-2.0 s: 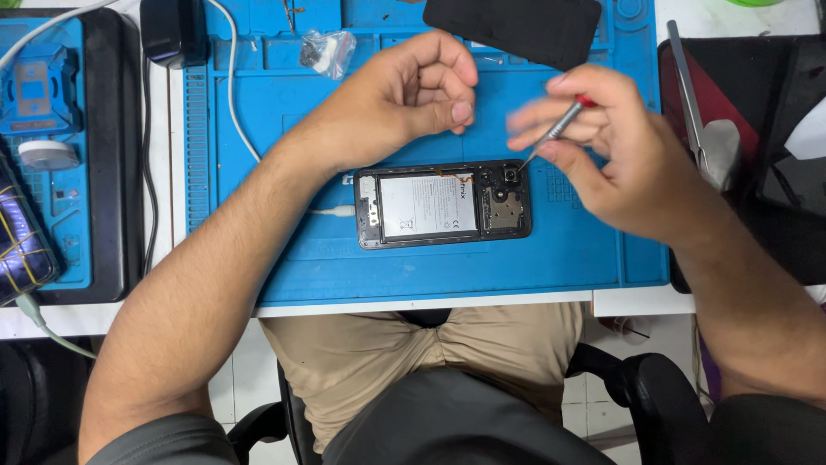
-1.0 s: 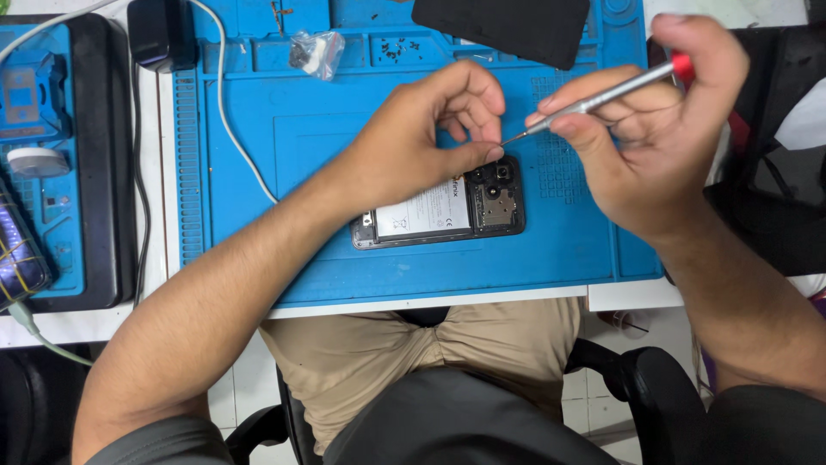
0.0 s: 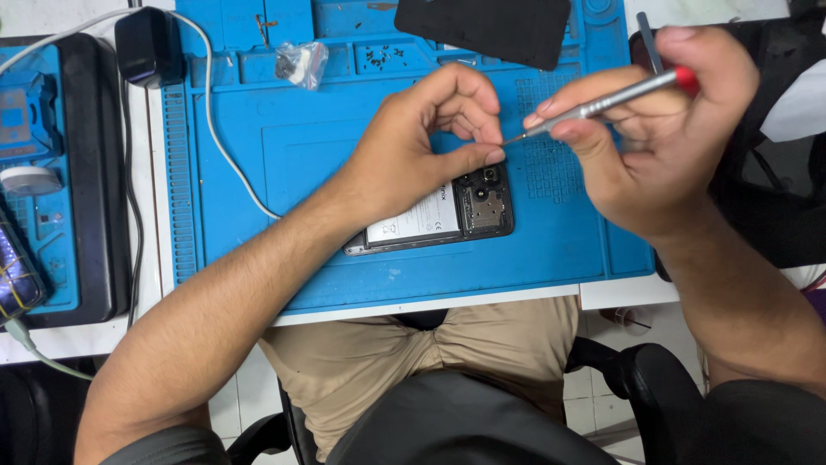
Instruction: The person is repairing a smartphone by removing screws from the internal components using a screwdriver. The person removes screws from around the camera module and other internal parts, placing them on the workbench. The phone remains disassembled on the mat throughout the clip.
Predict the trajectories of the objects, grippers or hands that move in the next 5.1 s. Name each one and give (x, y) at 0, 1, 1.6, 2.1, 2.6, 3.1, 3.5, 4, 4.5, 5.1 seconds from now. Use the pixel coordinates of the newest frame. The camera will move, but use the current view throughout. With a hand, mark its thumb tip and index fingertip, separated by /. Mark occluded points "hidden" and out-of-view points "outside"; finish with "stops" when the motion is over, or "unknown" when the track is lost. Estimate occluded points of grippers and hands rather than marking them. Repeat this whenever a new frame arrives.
silver precision screwdriver with red cap: (601, 106) (533, 141) (536, 163) (528, 159) (530, 158) (542, 145) (596, 100) (588, 102) (541, 128) (520, 155)
left hand: (496, 156)/(493, 113) (491, 184)/(514, 149) unknown
right hand: (560, 115)/(658, 46) (519, 165)/(524, 110) (523, 181)/(518, 148) (521, 178)/(517, 136) (522, 167)/(520, 137) (533, 153)/(532, 92) (569, 105)/(660, 49) (564, 102)/(646, 50) (524, 140)/(555, 67) (502, 171)/(508, 120)

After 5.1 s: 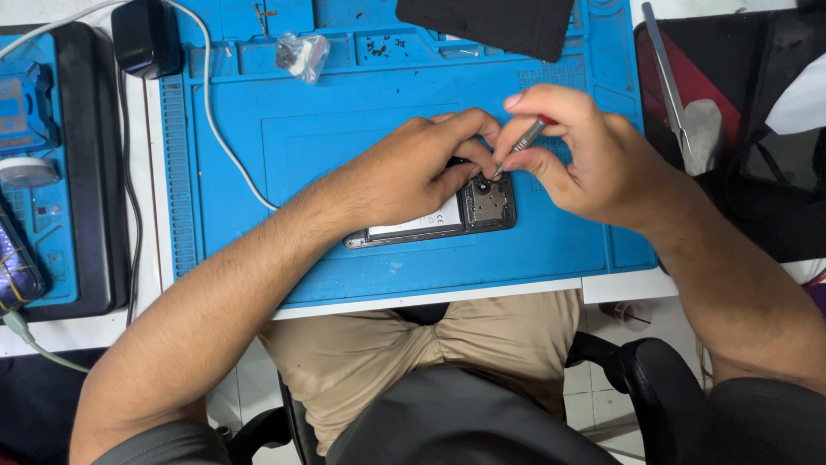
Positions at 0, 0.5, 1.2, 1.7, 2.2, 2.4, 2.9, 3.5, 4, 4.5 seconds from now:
silver precision screwdriver with red cap: (524, 143) (526, 146) (519, 142) (575, 107) (579, 111) (575, 113) (575, 113) (576, 115) (573, 116) (592, 92)
left hand: (481, 175)/(500, 146) (356, 49)/(366, 37) (386, 78)/(387, 78) (380, 31)/(370, 31) (343, 35)/(349, 22) (369, 60)/(372, 47) (367, 49)/(366, 44) (374, 51)/(374, 34) (375, 62)/(370, 56) unknown
right hand: (506, 161)/(512, 108) (533, 152)/(528, 115) (502, 158)/(517, 102) (557, 106)/(599, 49) (557, 105)/(597, 55) (554, 108)/(591, 60) (554, 109)/(591, 59) (553, 112)/(590, 62) (552, 110)/(586, 63) (571, 97)/(633, 38)

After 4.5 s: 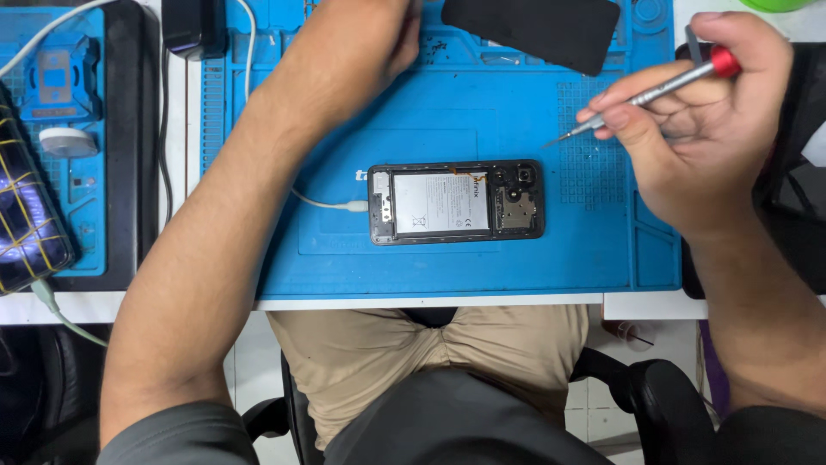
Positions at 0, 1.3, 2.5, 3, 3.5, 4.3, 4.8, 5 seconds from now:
silver precision screwdriver with red cap: (641, 99) (570, 143) (548, 149) (543, 156) (544, 164) (551, 159) (584, 146) (602, 132)
right hand: (617, 103)/(693, 44) (546, 153)/(599, 88) (534, 158)/(545, 107) (544, 168)/(552, 129) (538, 174)/(550, 127) (537, 162)/(557, 111) (579, 144)/(611, 89) (594, 129)/(638, 74)

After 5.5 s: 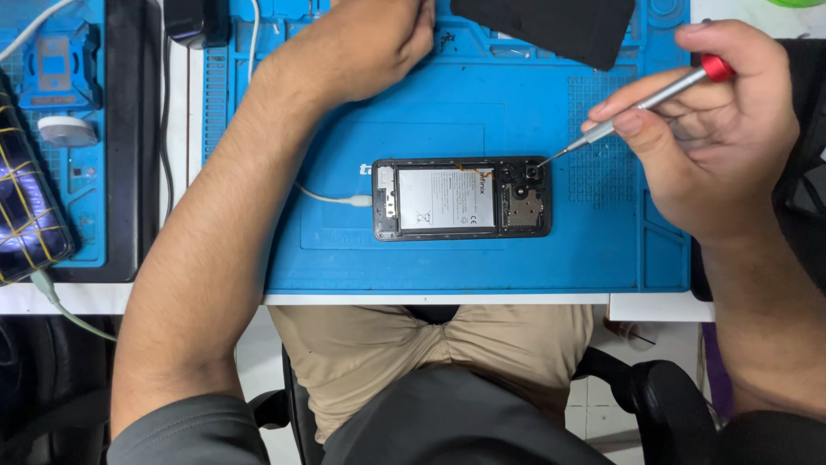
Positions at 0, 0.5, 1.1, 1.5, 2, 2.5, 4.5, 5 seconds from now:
silver precision screwdriver with red cap: (634, 112) (659, 90) (697, 81) (682, 97) (684, 98) (607, 150) (577, 182) (579, 186)
left hand: (426, 23)/(422, 15) (448, 20)/(441, 18) (535, 114)/(537, 148) (533, 117)/(535, 146) (534, 124)/(538, 145) (524, 203)/(543, 199) (398, 26)/(408, 15) (424, 47)/(428, 37)
right hand: (628, 105)/(683, 41) (650, 84)/(726, 22) (697, 78)/outside (671, 96)/(787, 28) (671, 95)/(787, 33) (593, 152)/(626, 95) (560, 205)/(577, 147) (559, 206)/(570, 160)

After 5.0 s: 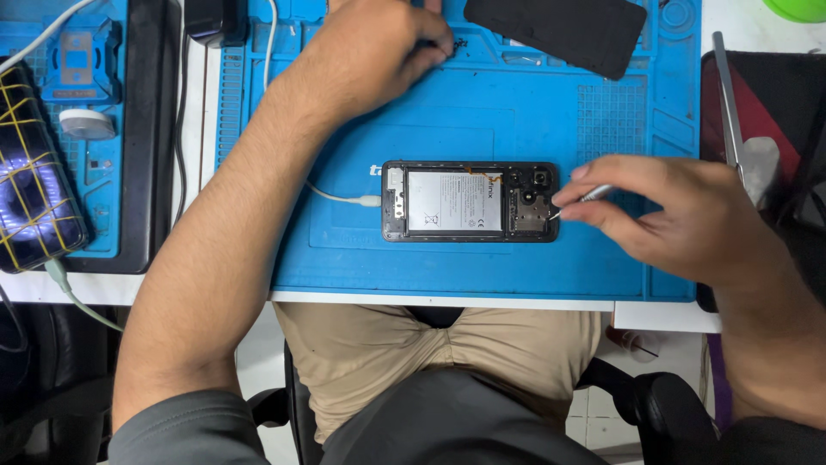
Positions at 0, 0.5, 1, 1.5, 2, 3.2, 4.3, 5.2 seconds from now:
silver precision screwdriver with red cap: (589, 196) (595, 175) (667, 139) (659, 144) (604, 163) (559, 201) (550, 191) (684, 136)
left hand: (438, 59)/(442, 49) (445, 62)/(436, 59) (529, 182)/(530, 149) (533, 190)/(535, 147) (519, 197)/(534, 161) (444, 48)/(454, 32) (474, 80)/(482, 60) (541, 190)/(541, 156)
right hand: (568, 216)/(580, 171) (585, 173)/(597, 125) (665, 138)/(747, 86) (652, 145)/(728, 85) (582, 169)/(639, 107) (565, 205)/(556, 184) (544, 204)/(555, 171) (674, 131)/(765, 77)

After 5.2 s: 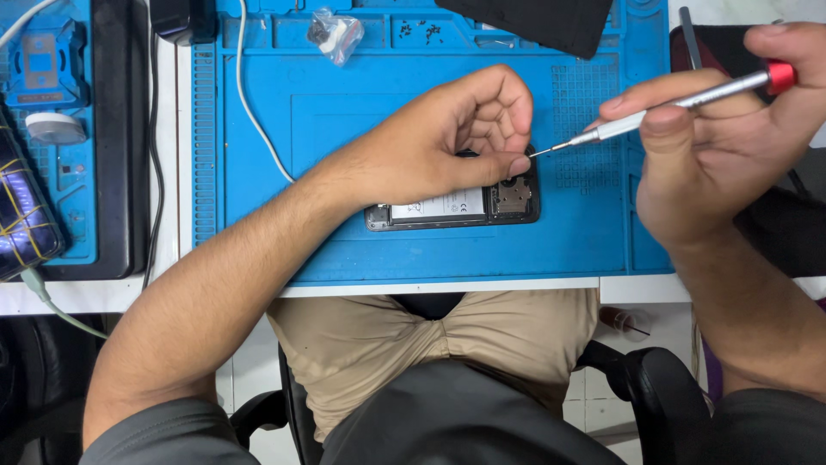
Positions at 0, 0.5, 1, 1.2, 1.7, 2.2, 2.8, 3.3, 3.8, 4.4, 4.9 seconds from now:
silver precision screwdriver with red cap: (662, 112) (634, 124) (637, 124) (631, 126) (576, 182) (549, 206) (547, 205) (546, 204) (551, 197) (551, 200) (550, 192)
left hand: (522, 174)/(521, 140) (520, 172)/(517, 147) (519, 171)/(519, 145) (518, 171)/(520, 148) (530, 220)/(536, 189) (517, 216)/(525, 195) (514, 210)/(524, 196) (360, 57)/(367, 39) (349, 7)/outside (418, 20)/(417, 8) (424, 16)/(412, 12)
right hand: (652, 108)/(740, 49) (621, 126)/(697, 71) (624, 125)/(702, 71) (613, 129)/(694, 61) (545, 203)/(566, 145) (529, 231)/(544, 189) (550, 226)/(532, 214) (534, 224)/(532, 183) (528, 225)/(539, 170) (548, 221)/(550, 190) (538, 216)/(544, 170)

